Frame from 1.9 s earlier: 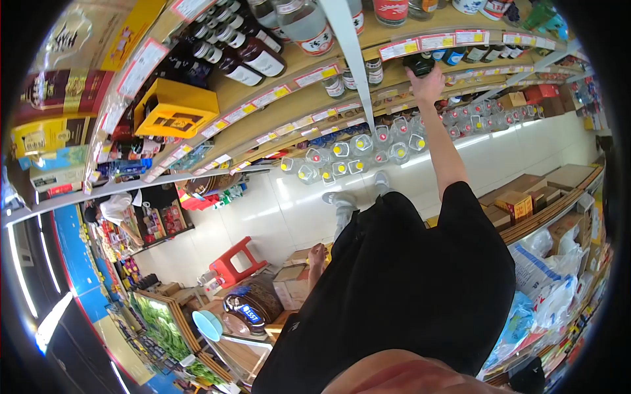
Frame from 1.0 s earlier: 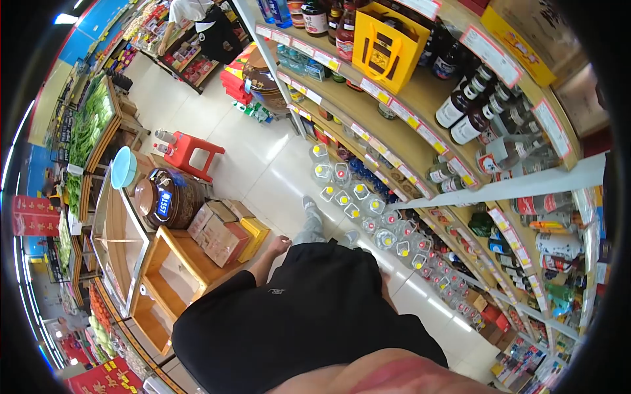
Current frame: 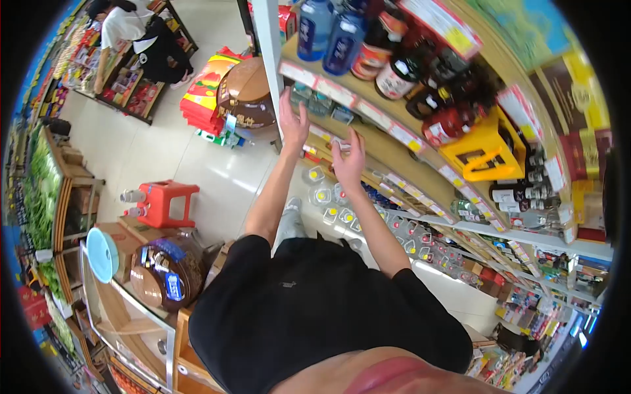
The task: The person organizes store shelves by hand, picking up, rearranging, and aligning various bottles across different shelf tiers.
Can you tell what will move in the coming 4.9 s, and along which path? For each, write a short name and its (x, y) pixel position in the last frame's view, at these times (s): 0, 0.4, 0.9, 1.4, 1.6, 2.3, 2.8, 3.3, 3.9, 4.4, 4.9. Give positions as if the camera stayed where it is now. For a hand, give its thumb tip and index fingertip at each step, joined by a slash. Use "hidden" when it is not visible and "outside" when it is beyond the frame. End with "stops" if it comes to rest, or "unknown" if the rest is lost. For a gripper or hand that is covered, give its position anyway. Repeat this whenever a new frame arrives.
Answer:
pair of small blue-capped bottles: (302, 96) (306, 96) (314, 100) (312, 100) (311, 100) (305, 107) (278, 149) (356, 187) (440, 183) stops
pair of small blue-capped bottles: (319, 104) (336, 111) hidden hidden hidden (330, 114) (326, 162) (364, 233) (406, 261) (432, 240) (440, 195)
left hand: (303, 105)/(290, 91) (307, 86)/(295, 76) (311, 93)/(293, 83) (313, 92)/(296, 79) (313, 93)/(300, 82) (307, 100)/(299, 87) (292, 150)/(285, 139) (377, 198)/(374, 190) (460, 187)/(452, 177) (458, 181)/(450, 169) (453, 200)/(449, 175)
right hand: (338, 144)/(354, 129) (311, 92)/(323, 91) (309, 87)/(321, 82) (312, 82)/(324, 77) (313, 81)/(324, 77) (320, 103)/(329, 96) (329, 171)/(345, 160) (377, 245)/(387, 244) (426, 274)/(433, 274) (451, 254)/(456, 254) (463, 201)/(466, 200)

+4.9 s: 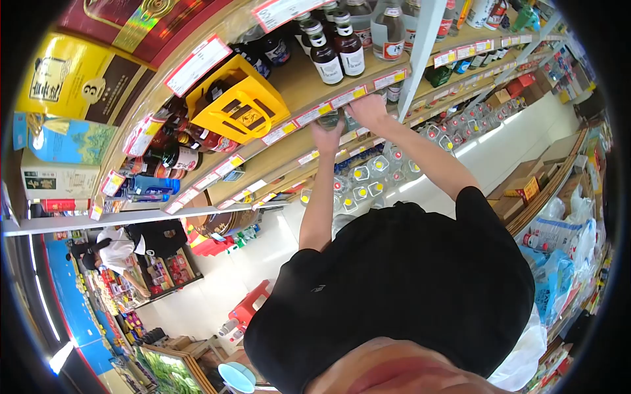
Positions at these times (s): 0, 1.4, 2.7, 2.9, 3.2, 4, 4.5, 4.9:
left hand: (343, 118)/(318, 109) (350, 121)/(324, 117) (317, 252)/(308, 248) (334, 234)/(327, 227) (324, 245)/(319, 238) (340, 254)/(339, 255) (377, 230)/(370, 231) (412, 206)/(404, 199)
right hand: (349, 106)/(353, 101) (340, 99)/(343, 90) (416, 240)/(415, 244) (406, 216)/(405, 217) (399, 232)/(400, 231) (438, 267)/(438, 265) (455, 265)/(452, 267) (455, 261)/(447, 265)

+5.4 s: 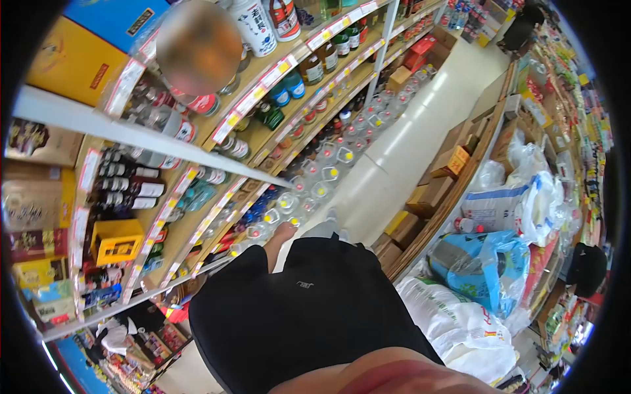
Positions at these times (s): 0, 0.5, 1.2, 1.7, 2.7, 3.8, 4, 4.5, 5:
left hand: (298, 228)/(293, 228) (304, 212)/(302, 214) (343, 192)/(335, 192) (354, 194)/(344, 193) (342, 220)/(339, 224) (339, 204)/(338, 206) (353, 177)/(351, 178) (372, 161)/(367, 165) (385, 168)/(382, 170)
right hand: (381, 267)/(379, 272) (409, 229)/(408, 231) (430, 211)/(428, 215) (441, 195)/(438, 198) (444, 200)/(441, 204) (448, 188)/(448, 190) (450, 183)/(450, 186) (454, 175)/(452, 181) (455, 171)/(453, 180)

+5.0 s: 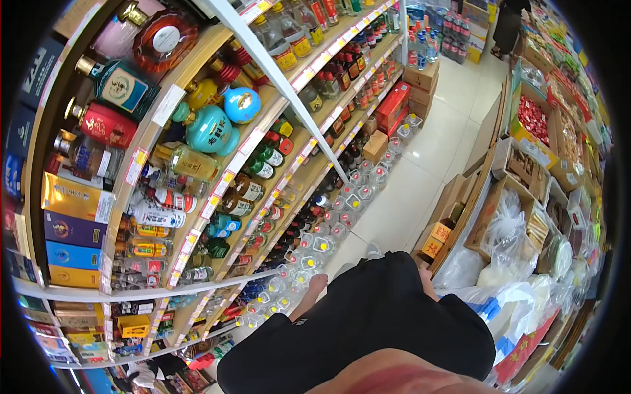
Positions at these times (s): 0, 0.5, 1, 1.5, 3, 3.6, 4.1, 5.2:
left hand: (328, 279)/(328, 279) (333, 278)/(331, 282) (333, 269)/(335, 273) (332, 290)/(333, 290) (311, 293)/(313, 294) (320, 304)/(323, 306) (323, 317)/(327, 319) (315, 317)/(319, 319)
right hand: (420, 263)/(421, 271) (414, 269)/(418, 267) (424, 264)/(422, 265) (424, 262)/(422, 264) (396, 255)/(397, 258) (407, 266)/(408, 268) (406, 271)/(410, 268) (407, 274)/(408, 267)

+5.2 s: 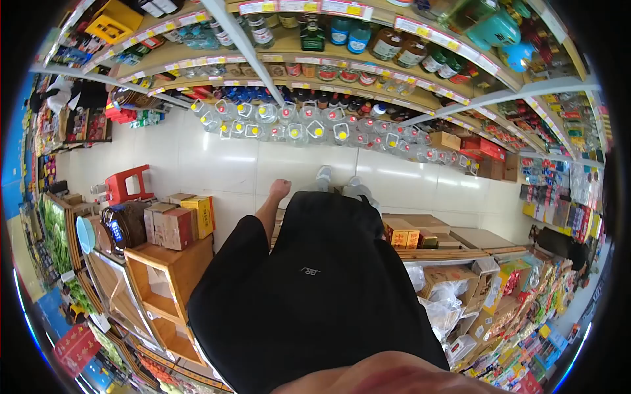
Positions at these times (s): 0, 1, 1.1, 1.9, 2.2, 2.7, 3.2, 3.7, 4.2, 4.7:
pair of small blue-capped bottles: (193, 39) (193, 39) (193, 39) (193, 39) (193, 39) (193, 39) (189, 42) (184, 45) (180, 48) (103, 88)
pair of small blue-capped bottles: (208, 38) (208, 38) (208, 38) (208, 38) (208, 38) (208, 38) (199, 40) (190, 41) (180, 43) (117, 83)
left hand: (291, 182)/(288, 187) (284, 211)/(281, 215) (286, 210)/(282, 214) (265, 198)/(265, 200) (229, 199)/(232, 201) (166, 96)/(166, 92) (197, 39)/(195, 33) (205, 38)/(206, 33) (179, 44)/(181, 39) (102, 85)/(99, 80)
right hand: (377, 235)/(381, 230) (382, 213)/(379, 213) (380, 215)/(378, 217) (358, 181)/(359, 181) (270, 128)/(275, 129) (176, 50)/(189, 33) (203, 33)/(207, 29) (208, 31)/(219, 24) (177, 37)/(183, 30) (114, 81)/(118, 75)

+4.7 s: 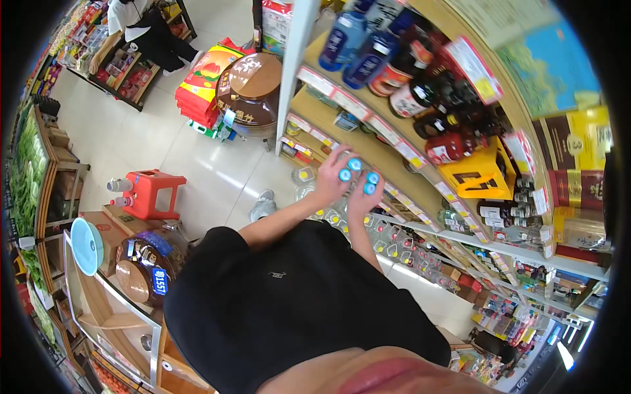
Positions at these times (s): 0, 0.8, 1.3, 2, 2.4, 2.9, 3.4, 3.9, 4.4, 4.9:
pair of small blue-capped bottles: (348, 170) (316, 97) (314, 95) (319, 97) (318, 98) (317, 98) (316, 99) (327, 109) (317, 100) (310, 100)
pair of small blue-capped bottles: (370, 184) (327, 187) (312, 196) (310, 190) (327, 116) (329, 106) (327, 103) (327, 109) stops
left hand: (356, 170)/(358, 156) (319, 97)/(313, 88) (324, 90)/(314, 74) (326, 98)/(317, 78) (323, 95)/(320, 89) (328, 101)/(321, 82) (327, 97)/(317, 81) (318, 96)/(315, 88) (320, 93)/(319, 83) (307, 114)/(300, 89)
right hand: (366, 175)/(374, 172) (332, 179)/(342, 177) (313, 189)/(323, 187) (313, 182)/(322, 180) (327, 109)/(336, 108) (325, 95)/(339, 92) (327, 91)/(336, 89) (323, 106)/(339, 103) (321, 119)/(334, 123) (321, 115)/(329, 125)

